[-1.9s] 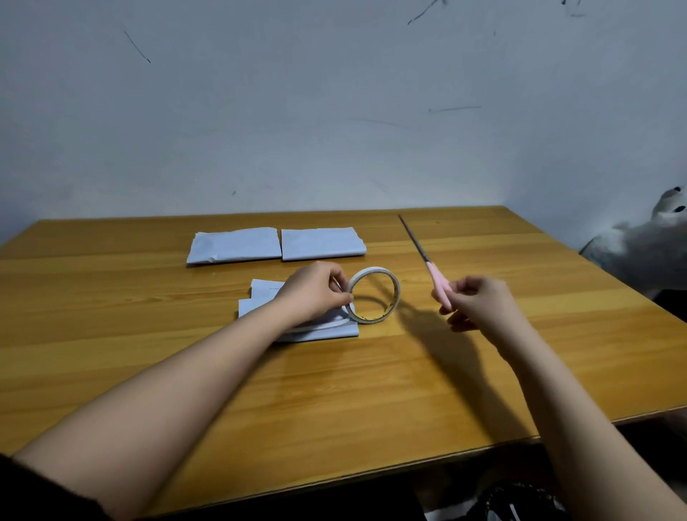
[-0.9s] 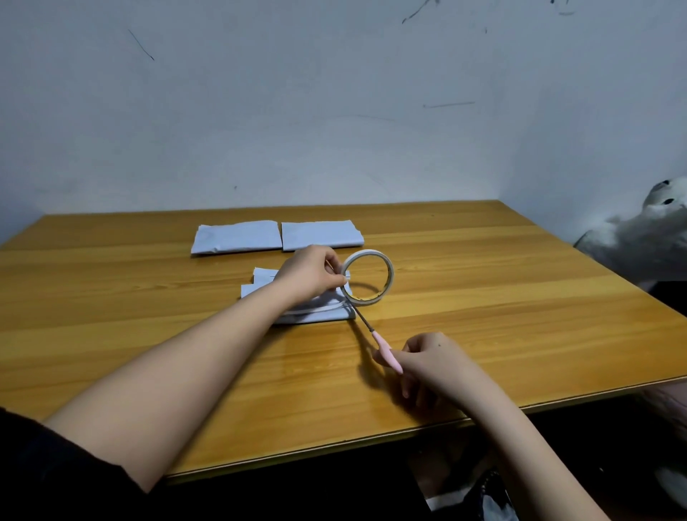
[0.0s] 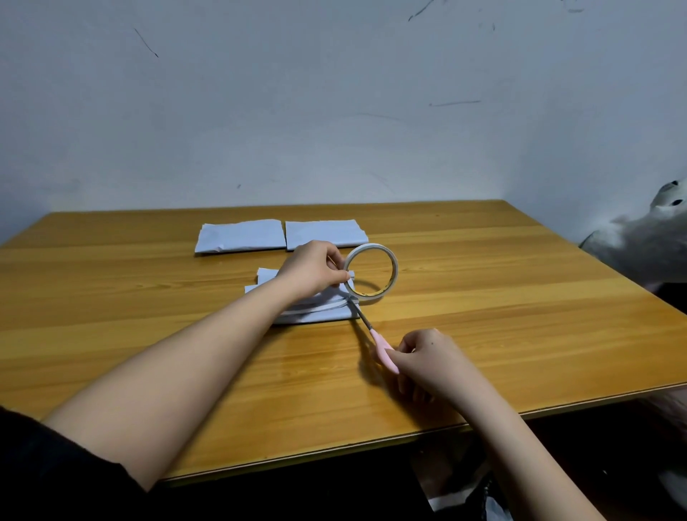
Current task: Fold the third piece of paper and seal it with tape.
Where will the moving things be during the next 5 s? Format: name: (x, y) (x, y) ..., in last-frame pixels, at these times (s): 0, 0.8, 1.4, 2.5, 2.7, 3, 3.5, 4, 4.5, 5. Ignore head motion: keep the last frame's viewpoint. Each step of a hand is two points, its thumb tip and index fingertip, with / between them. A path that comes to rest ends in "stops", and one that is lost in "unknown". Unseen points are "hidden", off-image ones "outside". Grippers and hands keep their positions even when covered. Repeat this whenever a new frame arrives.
pink-handled scissors: (375, 333) (378, 333) (383, 335) (444, 255) (440, 253) (432, 249) (432, 252) (434, 252) stops
roll of white tape: (371, 272) (360, 259) (347, 272) (392, 250) (399, 253) stops
left hand: (353, 276)/(346, 271) (341, 265)/(335, 263) (329, 276)/(324, 276) (377, 247)/(377, 256) (384, 250)/(379, 253) (384, 248)/(380, 242) (398, 258)/(392, 256) (404, 244)/(398, 249) (379, 242)/(377, 247) (311, 295)/(316, 299)
right hand: (380, 346)/(397, 371) (377, 342)/(400, 370) (387, 346)/(415, 372) (453, 254)/(467, 263) (445, 247)/(461, 254) (437, 238)/(451, 246) (437, 246)/(450, 252) (439, 247)/(454, 255) (384, 249)/(385, 251) (333, 302)/(354, 297)

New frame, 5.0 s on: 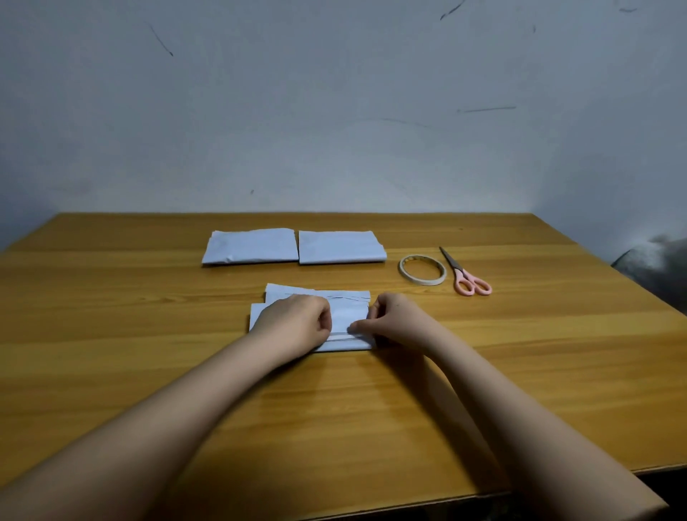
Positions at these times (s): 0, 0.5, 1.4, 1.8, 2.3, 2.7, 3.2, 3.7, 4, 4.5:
left hand: (324, 320)/(329, 325) (323, 320)/(327, 324) (251, 329)/(245, 336) (252, 329)/(244, 335) (248, 323)/(248, 343) (262, 314)/(261, 331) (261, 319)/(259, 334) (258, 324)/(257, 327) (253, 329)/(254, 330) (258, 324)/(257, 330)
right hand: (347, 328)/(370, 323) (352, 334)/(366, 324) (260, 343)/(262, 323) (258, 341)/(260, 322) (263, 323)/(274, 321) (257, 314)/(278, 317) (266, 321)/(282, 326) (261, 316)/(266, 320) (259, 318)/(267, 325) (264, 316)/(271, 321)

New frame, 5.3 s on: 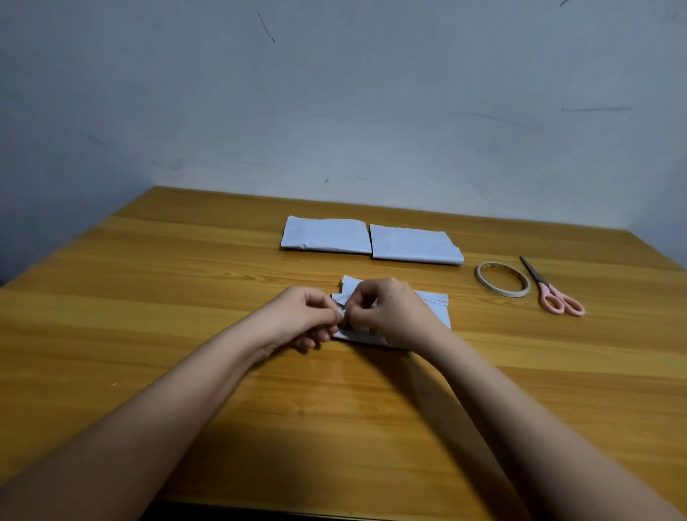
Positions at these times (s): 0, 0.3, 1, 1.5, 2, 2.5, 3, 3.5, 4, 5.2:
white tape backing strip: (346, 319) (353, 313) (375, 308) (425, 295) (448, 316) (471, 328) (466, 328) (491, 337) (488, 243) outside
left hand: (337, 316)/(340, 319) (339, 318)/(340, 321) (343, 305)/(341, 320) (339, 309)/(340, 322) (338, 310)/(337, 323) (333, 317)/(330, 323) (343, 310)/(329, 321) (341, 313)/(327, 309) (444, 276)/(445, 273) outside
right hand: (350, 310)/(350, 316) (359, 305)/(356, 312) (382, 297)/(384, 302) (448, 288)/(437, 289) (457, 289)/(464, 294) (474, 282)/(480, 289) (464, 280)/(469, 286) (494, 275)/(494, 280) (489, 255)/(482, 233) outside

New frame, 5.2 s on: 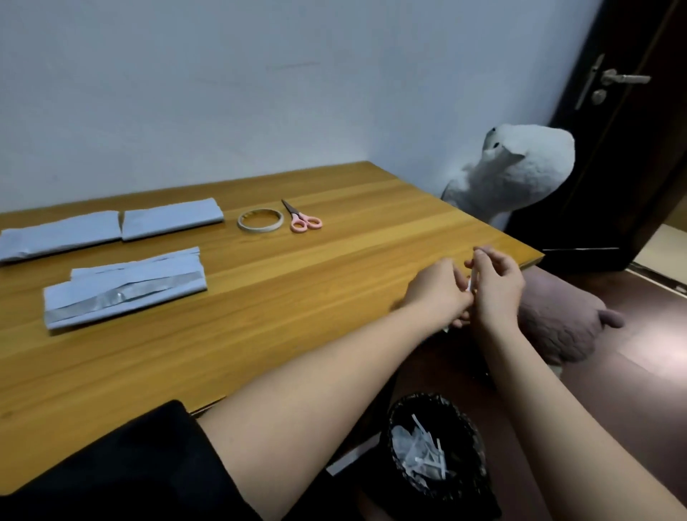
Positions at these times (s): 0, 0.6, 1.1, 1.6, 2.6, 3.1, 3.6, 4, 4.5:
folded white paper: (129, 288) (129, 288) (129, 288) (129, 288) (129, 288) (129, 288) (140, 292) (143, 287) (154, 278)
white tape backing strip: (470, 288) (456, 388) (431, 432) (431, 432) hidden hidden hidden hidden hidden
left hand: (463, 292)/(464, 285) (449, 387)/(450, 370) (417, 384)/(419, 384) (431, 383)/(435, 387) (248, 204)/(246, 193) (98, 257)/(95, 253) (79, 283)/(85, 271) (82, 271)/(63, 251) (69, 243)/(76, 242)
right hand: (478, 251)/(476, 249) (463, 367)/(458, 366) unknown

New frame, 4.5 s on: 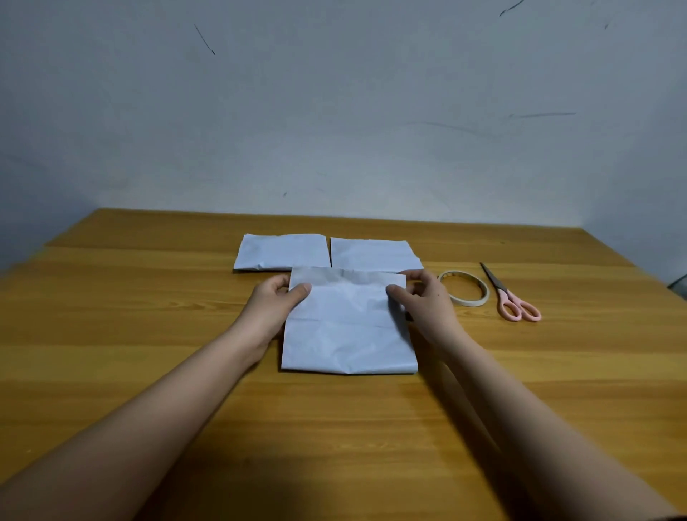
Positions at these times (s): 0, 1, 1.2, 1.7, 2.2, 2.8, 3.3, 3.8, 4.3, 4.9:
folded white paper: (349, 321) (348, 339) (347, 338) (349, 336) (348, 336) (347, 334) (347, 332) (347, 332) (344, 338) (344, 338)
left hand: (309, 283)/(312, 282) (303, 309)/(288, 276) (297, 310)/(287, 284) (304, 306)/(292, 295) (300, 312)/(299, 309) (300, 311)/(302, 305) (300, 307)/(303, 300) (281, 340)/(300, 317) (284, 337)/(308, 316) (289, 325)/(308, 312)
right hand: (388, 284)/(398, 274) (395, 302)/(401, 282) (391, 302)/(398, 286) (391, 308)/(398, 295) (389, 314)/(396, 305) (391, 314)/(389, 313) (394, 313)/(389, 316) (394, 312)/(390, 315) (394, 312)/(389, 314) (284, 327)/(293, 306)

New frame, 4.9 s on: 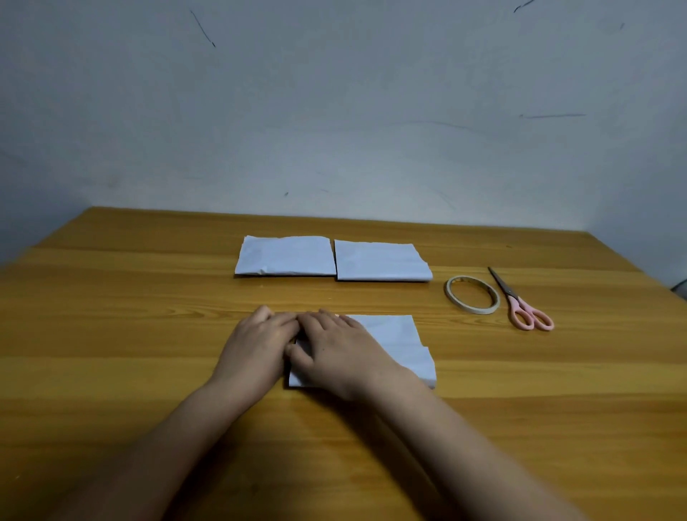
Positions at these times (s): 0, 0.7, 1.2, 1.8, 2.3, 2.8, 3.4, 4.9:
left hand: (294, 335)/(313, 321) (314, 330)/(316, 315) (332, 327)/(319, 317) (331, 340)/(319, 312) (327, 348)/(320, 309) (341, 356)/(322, 314) (333, 366)/(318, 316) (330, 365)/(317, 322)
right hand: (289, 339)/(297, 315) (324, 343)/(333, 319) (362, 338)/(380, 311) (343, 333)/(358, 301) (312, 345)/(318, 322) (372, 344)/(385, 311) (350, 331)/(361, 302) (370, 336)/(388, 308)

